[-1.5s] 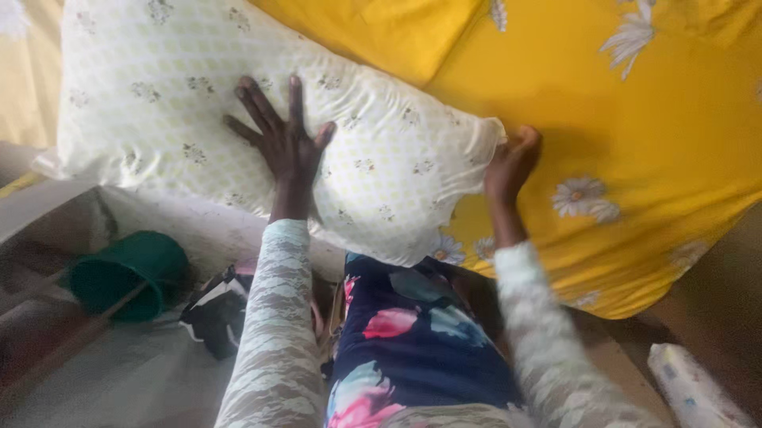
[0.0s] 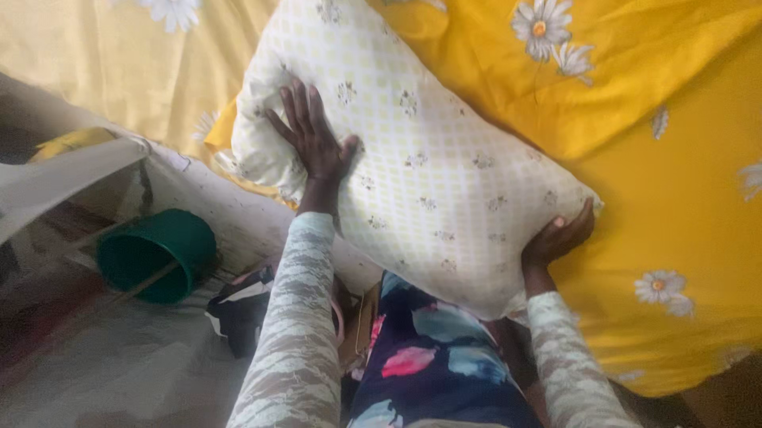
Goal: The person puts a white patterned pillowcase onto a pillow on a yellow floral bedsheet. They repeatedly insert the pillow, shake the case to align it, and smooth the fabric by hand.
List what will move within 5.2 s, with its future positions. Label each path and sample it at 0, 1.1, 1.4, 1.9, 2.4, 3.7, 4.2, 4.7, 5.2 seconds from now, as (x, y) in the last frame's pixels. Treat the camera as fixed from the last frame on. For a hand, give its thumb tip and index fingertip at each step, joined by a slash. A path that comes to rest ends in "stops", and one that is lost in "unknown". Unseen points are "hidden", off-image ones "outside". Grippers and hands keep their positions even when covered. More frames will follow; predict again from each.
pillow in white patterned pillowcase: (411, 166) (433, 167) (404, 169) (485, 244) (586, 422) outside (580, 385) (596, 403) (628, 424)
left hand: (354, 134)/(312, 91) (412, 99)/(406, 50) (368, 149)/(337, 119) (416, 330)/(400, 311) outside outside outside outside outside
right hand: (562, 219)/(590, 202) (560, 222)/(589, 211) (553, 256)/(544, 244) (580, 377)/(567, 325) outside outside outside outside outside

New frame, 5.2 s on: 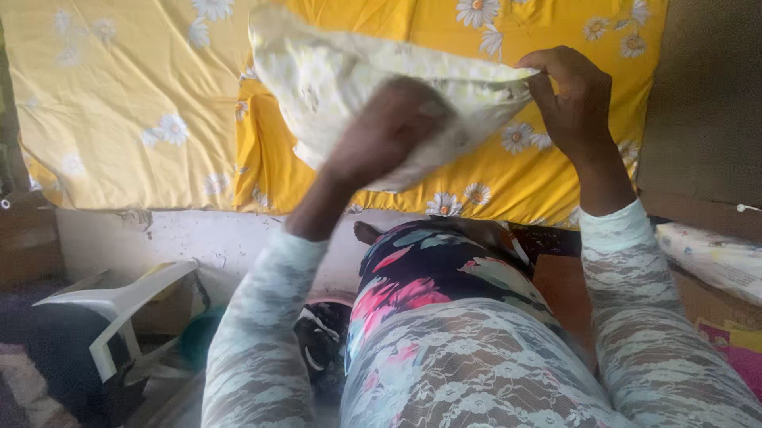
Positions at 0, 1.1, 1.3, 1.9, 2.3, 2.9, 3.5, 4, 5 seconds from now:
pillow in white patterned pillowcase: (387, 107) (370, 103) (370, 103) (387, 109) (391, 122) (394, 126) (390, 125) (407, 131) (394, 123)
left hand: (430, 120)/(433, 101) (395, 98)/(378, 75) (399, 102)/(387, 82) (328, 113)/(334, 75) (336, 127)/(333, 83) (326, 86)/(317, 77) (334, 126)/(335, 112) (379, 175)/(384, 110) (385, 149)/(396, 104)
right hand: (536, 71)/(530, 68) (450, 146)/(466, 115) (440, 117)/(442, 90) (472, 107)/(466, 104) (482, 113)/(473, 113) (452, 135)/(451, 135) (374, 98)/(377, 84) (383, 97)/(385, 89) (476, 132)/(479, 98)

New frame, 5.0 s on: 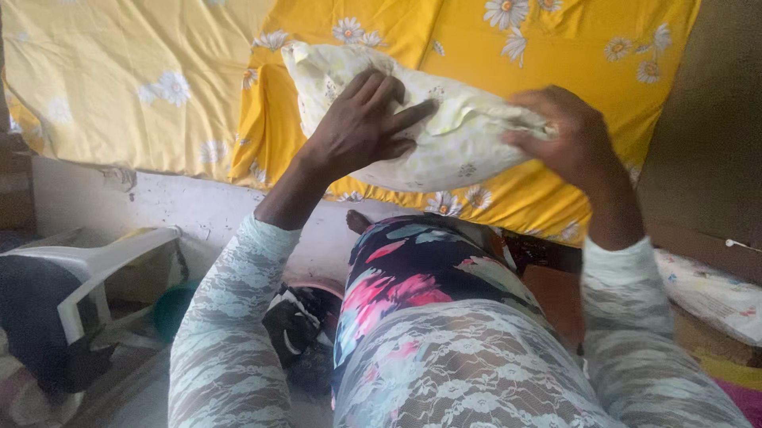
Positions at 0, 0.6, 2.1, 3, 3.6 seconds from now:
pillow in white patterned pillowcase: (414, 121) (394, 119) (425, 28) (533, 111) (571, 33)
left hand: (411, 147)/(431, 102) (399, 155)/(402, 96) outside outside outside
right hand: (502, 139)/(511, 107) (511, 172)/(508, 167) (607, 106)/(591, 93) (606, 211)/(598, 208) (564, 149)/(565, 150)

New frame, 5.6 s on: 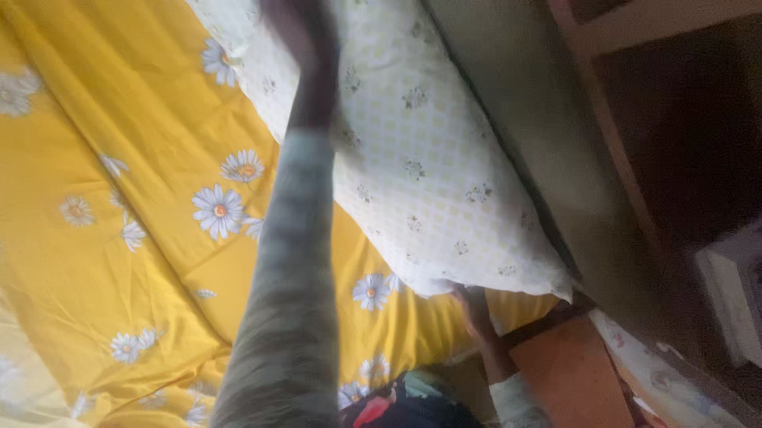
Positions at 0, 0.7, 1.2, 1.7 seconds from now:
right hand: (452, 280)/(449, 275) (446, 312)/(447, 307) (396, 284)/(411, 246) (434, 399)/(431, 363)

